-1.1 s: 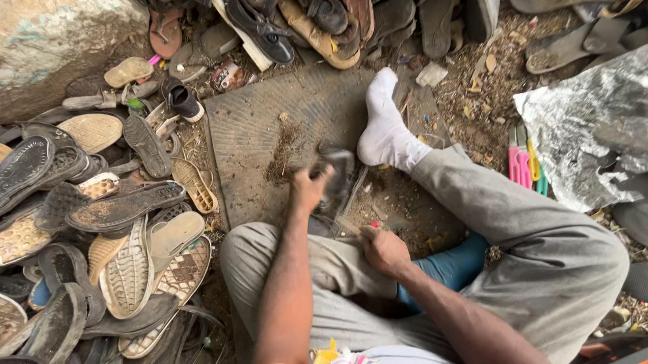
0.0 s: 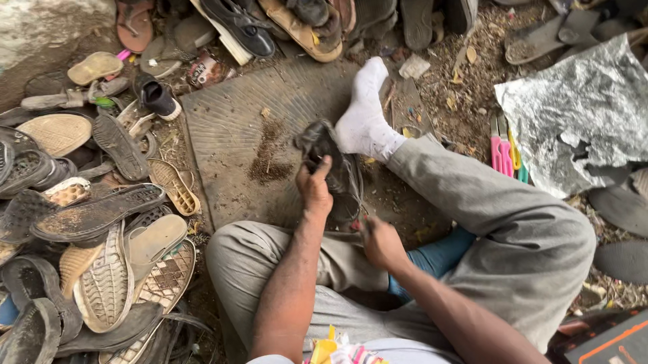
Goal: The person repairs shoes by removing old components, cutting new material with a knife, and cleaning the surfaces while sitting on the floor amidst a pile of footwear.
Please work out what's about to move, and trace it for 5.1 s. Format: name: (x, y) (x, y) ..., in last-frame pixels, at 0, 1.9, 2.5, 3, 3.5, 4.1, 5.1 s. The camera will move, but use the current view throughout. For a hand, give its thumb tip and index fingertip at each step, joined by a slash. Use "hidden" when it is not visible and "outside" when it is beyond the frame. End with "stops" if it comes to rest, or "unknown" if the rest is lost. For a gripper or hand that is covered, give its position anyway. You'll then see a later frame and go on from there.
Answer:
blue-handled knife: (364, 214) hidden (383, 184) (357, 191) (346, 198) (376, 172) (370, 226)
black leather shoe upper: (322, 152) (454, 16) hidden hidden hidden hidden hidden
dark grey shoe sole: (346, 200) (346, 200) (343, 174) hidden hidden hidden hidden
tan lace-up shoe: (301, 28) (301, 28) (301, 28) (301, 28) (301, 17) (318, 117) (279, 143)
left hand: (330, 160)/(320, 147) (395, 114)/(393, 99) (324, 183)/(324, 191) (220, 117)/(219, 112) (314, 37)/(309, 47) (331, 168)/(284, 139) (281, 147)/(262, 116)
right hand: (360, 229)/(362, 228) (364, 225)/(358, 227) (381, 198)/(374, 199) (357, 202)/(357, 201) (352, 214)/(355, 207) (371, 190)/(381, 175) (287, 164)/(291, 162)

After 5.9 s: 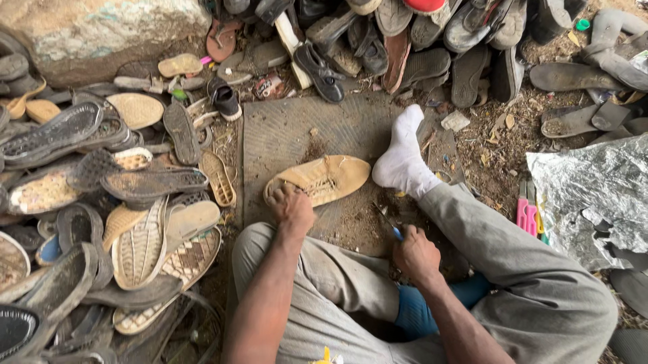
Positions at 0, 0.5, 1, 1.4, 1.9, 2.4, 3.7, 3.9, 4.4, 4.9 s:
blue-handled knife: (392, 226) (412, 229) (387, 217) (370, 214) (360, 214) (369, 233) (386, 264) (383, 269) (386, 235) (411, 252)
tan lace-up shoe: (319, 181) (347, 183) (348, 183) (347, 183) (349, 189) (353, 187) (373, 206) (377, 201) (367, 200) (373, 198)
left hand: (306, 206)/(293, 195) (336, 213)/(333, 211) (351, 221)/(342, 214) (342, 209)/(338, 213) (348, 211)/(340, 222) (343, 211)/(340, 214) (384, 219)/(387, 214) (373, 218)/(378, 217) (353, 218)/(359, 222) (360, 234)/(368, 223)
right hand: (398, 242)/(407, 236) (414, 235)/(419, 234) (391, 230)/(393, 227) (376, 225)/(380, 229) (366, 230)/(369, 233) (365, 239)/(367, 248) (383, 265)/(385, 274) (380, 278)/(383, 283) (380, 245)/(384, 252) (408, 263)/(408, 265)

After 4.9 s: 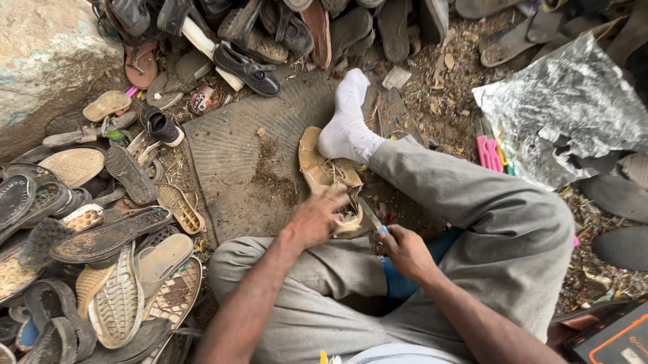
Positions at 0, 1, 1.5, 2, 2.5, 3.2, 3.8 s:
blue-handled knife: (376, 222) (364, 225) (375, 232) (355, 197) (351, 208) (330, 219) (343, 217)
tan lace-up shoe: (330, 180) (341, 168) (339, 178) (312, 201) (312, 199) (311, 195) (305, 182)
left hand: (331, 217)/(335, 205) (363, 177)/(361, 172) (351, 198)/(350, 201) (346, 188)/(334, 185) (327, 183)/(326, 180) (314, 181)/(317, 178) (302, 166)/(301, 164)
right hand: (381, 232)/(383, 233) (365, 233)/(369, 235) (373, 235)/(371, 244) (354, 196)/(355, 196) (351, 220)/(358, 221) (332, 229)/(337, 236) (346, 220)/(349, 223)

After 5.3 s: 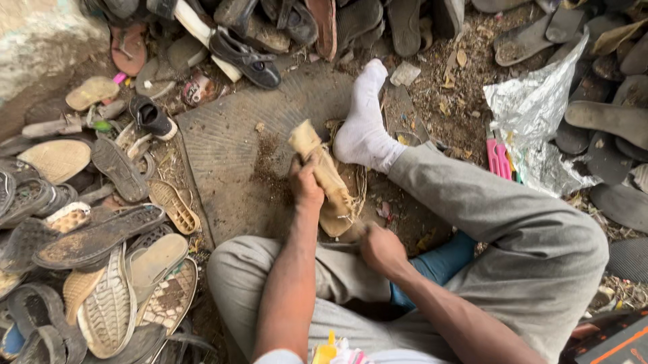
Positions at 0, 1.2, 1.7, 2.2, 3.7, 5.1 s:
blue-handled knife: (361, 229) (379, 234) (381, 244) (369, 254) (324, 143) (342, 195)
tan lace-up shoe: (326, 178) (344, 190) (351, 183) (347, 190) (304, 201) (315, 225)
left hand: (312, 156)/(312, 148) (373, 215)/(364, 212) (377, 206)/(370, 205) (367, 200)/(359, 201) (326, 159)/(327, 166) (317, 206)/(315, 212)
right hand: (364, 239)/(369, 237) (377, 241)/(384, 244) (378, 255)/(382, 251) (361, 254)/(365, 253) (340, 161)/(335, 143) (358, 210)/(350, 198)

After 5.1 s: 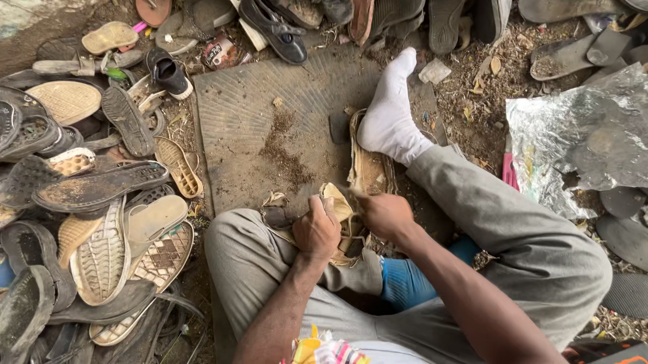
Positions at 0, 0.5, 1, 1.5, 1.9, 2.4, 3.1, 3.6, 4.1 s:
blue-handled knife: (352, 192) (350, 217) (381, 240) (381, 216) (396, 196) (401, 192) (368, 213) (358, 211) (364, 210)
tan lace-up shoe: (320, 217) (322, 245) (318, 260) (326, 272) hidden hidden hidden hidden hidden
small black shoe: (273, 30) (273, 30) (273, 30) (273, 30) (273, 30) (273, 30) (273, 30) (256, 18) (325, 123)
white shoe: (249, 28) (249, 28) (249, 28) (249, 28) (249, 28) (249, 28) (249, 28) (249, 28) outside
left hand: (326, 199)/(322, 204) (337, 246)/(331, 245) (327, 265)/(318, 267) (285, 245)/(276, 244) outside (350, 183)/(335, 189) (235, 76)/(212, 77) outside/(223, 4) (293, 72)/(286, 73)
right hand: (366, 210)/(359, 196) (376, 230)/(360, 220) (412, 258)/(386, 230) (403, 246)/(385, 217) (411, 216)/(413, 199) (408, 209)/(409, 191) (376, 229)/(376, 208) stops

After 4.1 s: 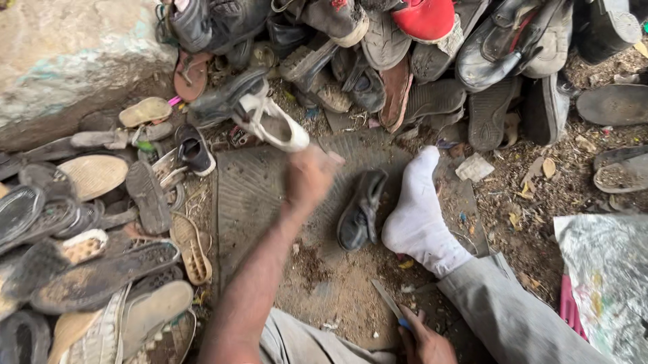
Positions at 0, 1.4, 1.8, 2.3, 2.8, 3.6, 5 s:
blue-handled knife: (393, 307) (411, 337) (385, 347) (399, 300) (382, 289) (376, 289) (350, 278)
white shoe: (271, 121) (293, 285) (337, 305) (353, 281) (360, 277) (367, 285) (354, 305)
left hand: (326, 161)/(319, 161) (301, 258)/(296, 255) (330, 270)/(331, 272) (364, 254)/(362, 268) (365, 256)/(357, 263) (368, 266)/(360, 271) (344, 315)/(343, 323)
right hand: (403, 331)/(403, 306) outside/(421, 345) outside/(392, 352) (412, 328)/(410, 306) (389, 313)/(388, 306) (379, 299)/(374, 292) (356, 281)/(354, 268)

